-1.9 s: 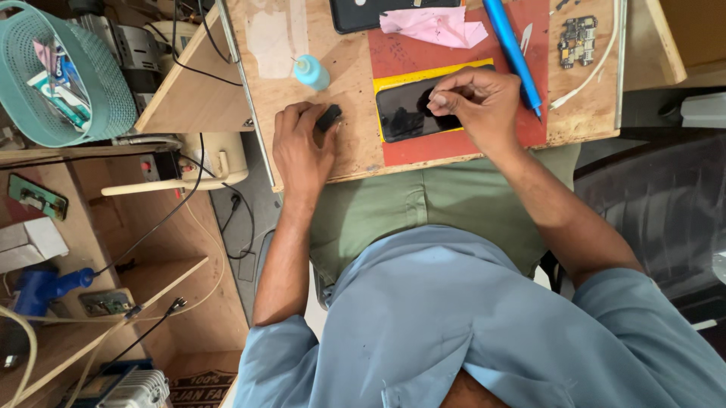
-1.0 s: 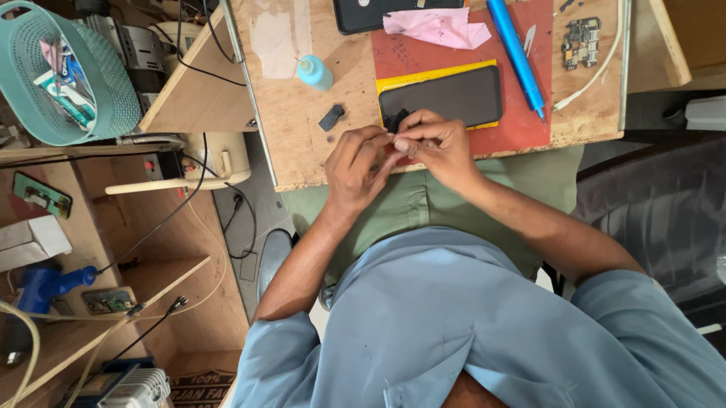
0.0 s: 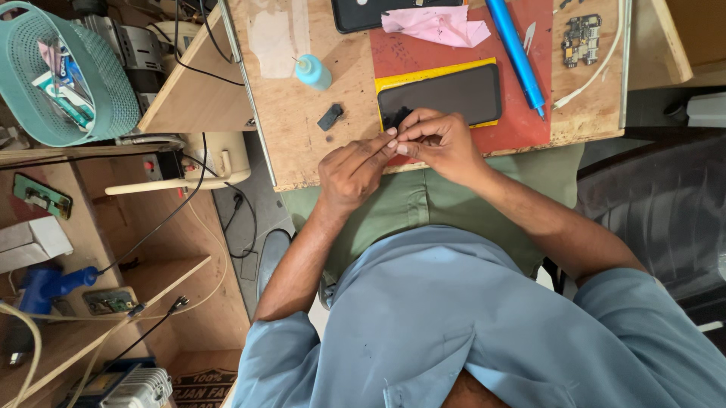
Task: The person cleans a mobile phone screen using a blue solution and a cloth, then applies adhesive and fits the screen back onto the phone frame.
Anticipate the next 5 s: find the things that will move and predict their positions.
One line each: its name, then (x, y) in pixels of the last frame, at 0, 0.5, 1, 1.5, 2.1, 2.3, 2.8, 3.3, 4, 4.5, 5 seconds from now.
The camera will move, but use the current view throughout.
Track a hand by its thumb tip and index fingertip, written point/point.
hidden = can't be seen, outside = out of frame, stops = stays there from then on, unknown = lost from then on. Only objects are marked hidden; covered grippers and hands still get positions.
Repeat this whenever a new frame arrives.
black smartphone: (439, 100) (439, 100) (439, 100) (439, 100) (439, 100) (439, 100) (474, 98) (455, 135) (458, 149) (453, 154) (453, 188)
left hand: (389, 151)/(393, 143) (388, 153)/(387, 150) (329, 121)/(324, 116) (333, 125)/(325, 112) (344, 125)/(336, 117) (405, 145)/(399, 120) (484, 116)/(477, 61) (465, 139)/(456, 118) (469, 157)/(463, 136) (455, 157)/(453, 141) (458, 169)/(455, 148)
right hand: (399, 146)/(393, 140) (401, 142)/(400, 143) (432, 105)/(429, 117) (427, 119)/(436, 114) (486, 66)/(486, 71) (524, 62)/(523, 61) (523, 93)/(524, 93) (500, 129)/(509, 124) (481, 147)/(485, 146) (465, 149)/(475, 145) (460, 150)/(445, 133)

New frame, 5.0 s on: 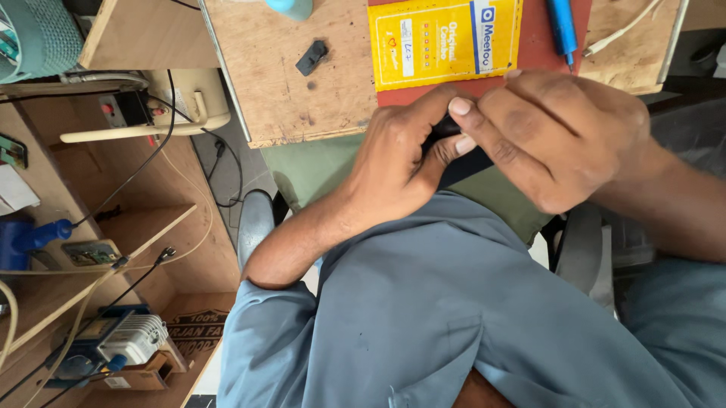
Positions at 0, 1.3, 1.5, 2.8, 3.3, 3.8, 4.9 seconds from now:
black smartphone: (463, 162) (445, 193) (443, 192) (443, 197) (445, 195) (448, 197) (436, 201)
left hand: (470, 136)/(469, 108) (459, 165)/(455, 146) (457, 160)/(453, 144) (451, 172)/(457, 147) (448, 178)/(455, 154) (447, 181)/(452, 159) (433, 177)/(431, 161)
right hand: (478, 114)/(460, 91) (484, 159)/(479, 152) (482, 148)/(479, 140) (483, 157)/(476, 132) (491, 170)/(475, 140) (500, 180)/(477, 150) (503, 188)/(483, 167)

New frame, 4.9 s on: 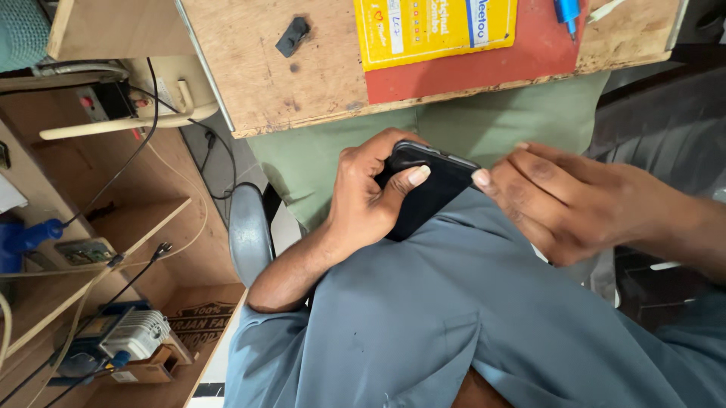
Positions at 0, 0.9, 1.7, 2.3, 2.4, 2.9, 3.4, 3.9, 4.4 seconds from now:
black smartphone: (429, 195) (426, 183) (431, 174) (410, 204) (410, 208) (418, 221) stops
left hand: (425, 169)/(423, 152) (420, 166)/(417, 147) (421, 166)/(417, 147) (412, 169)/(413, 156) (411, 169)/(412, 156) (428, 180)/(430, 171) stops
right hand: (500, 180)/(478, 158) (521, 133)/(532, 116) (509, 131)/(513, 132) (471, 187)/(469, 165) (471, 194)/(470, 168) (445, 196)/(437, 160) (436, 200)/(423, 155) (432, 197)/(420, 153) (433, 201)/(416, 151)

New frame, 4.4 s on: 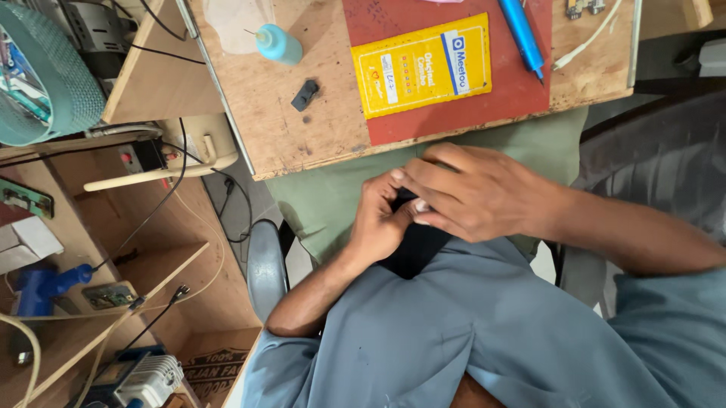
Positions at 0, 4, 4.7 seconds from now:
black smartphone: (414, 240) (363, 200) (408, 101)
left hand: (424, 198)/(424, 189) (346, 173)/(343, 164) (439, 76)/(437, 44)
right hand: (427, 216)/(407, 173) outside (471, 68)/(475, 65)

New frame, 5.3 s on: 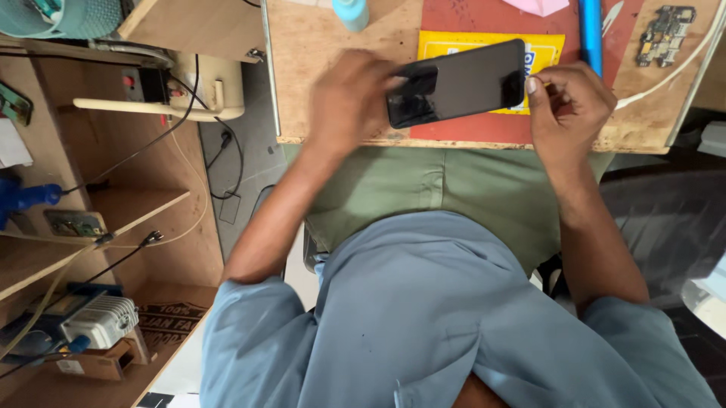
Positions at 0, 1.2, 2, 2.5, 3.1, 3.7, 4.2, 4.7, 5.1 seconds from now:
black smartphone: (456, 84) (457, 87) (457, 87) (457, 87) (457, 87) (457, 87) (457, 87) (456, 97) (451, 99)
left hand: (395, 82)/(393, 65) (455, 158)/(456, 156) (451, 161)/(451, 157) (439, 143)/(436, 143) (359, 74)/(352, 64) (354, 77)/(352, 65) (389, 89)/(385, 85) (493, 128)/(510, 70) (494, 123)/(509, 95)
right hand: (536, 80)/(539, 84) (462, 155)/(468, 143) (464, 162)/(467, 157) (486, 154)/(486, 152) (478, 144)/(482, 141) (501, 128)/(503, 127) (610, 79)/(612, 77) (559, 89)/(561, 81) (528, 98)/(537, 88)

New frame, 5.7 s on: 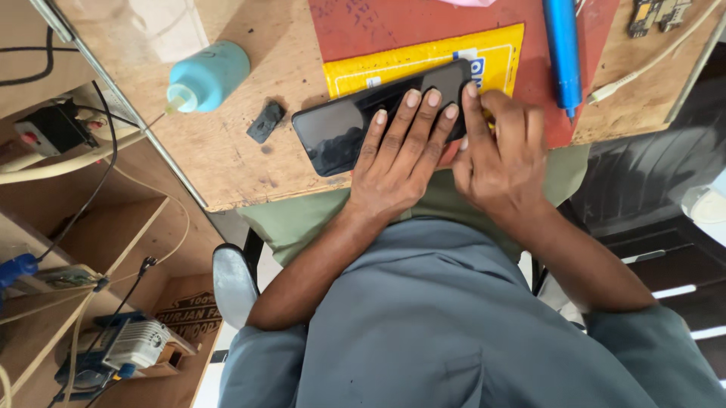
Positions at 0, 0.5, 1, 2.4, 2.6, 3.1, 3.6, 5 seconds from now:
black smartphone: (383, 117) (377, 121) (375, 119) (378, 126) (374, 125) (380, 122) (381, 128) (412, 128)
left hand: (446, 144)/(449, 104) (443, 146)/(448, 114) (434, 153)/(433, 114) (436, 160)/(438, 123) (433, 159)/(442, 123) (432, 160)/(446, 125) (433, 162)/(444, 127) (444, 157)/(420, 108)
right hand: (470, 136)/(469, 86) (474, 158)/(466, 107) (471, 160)/(459, 110) (471, 190)/(498, 141) (473, 174)/(515, 130) (474, 192)/(491, 156) (475, 171)/(491, 108) (516, 166)/(517, 155)

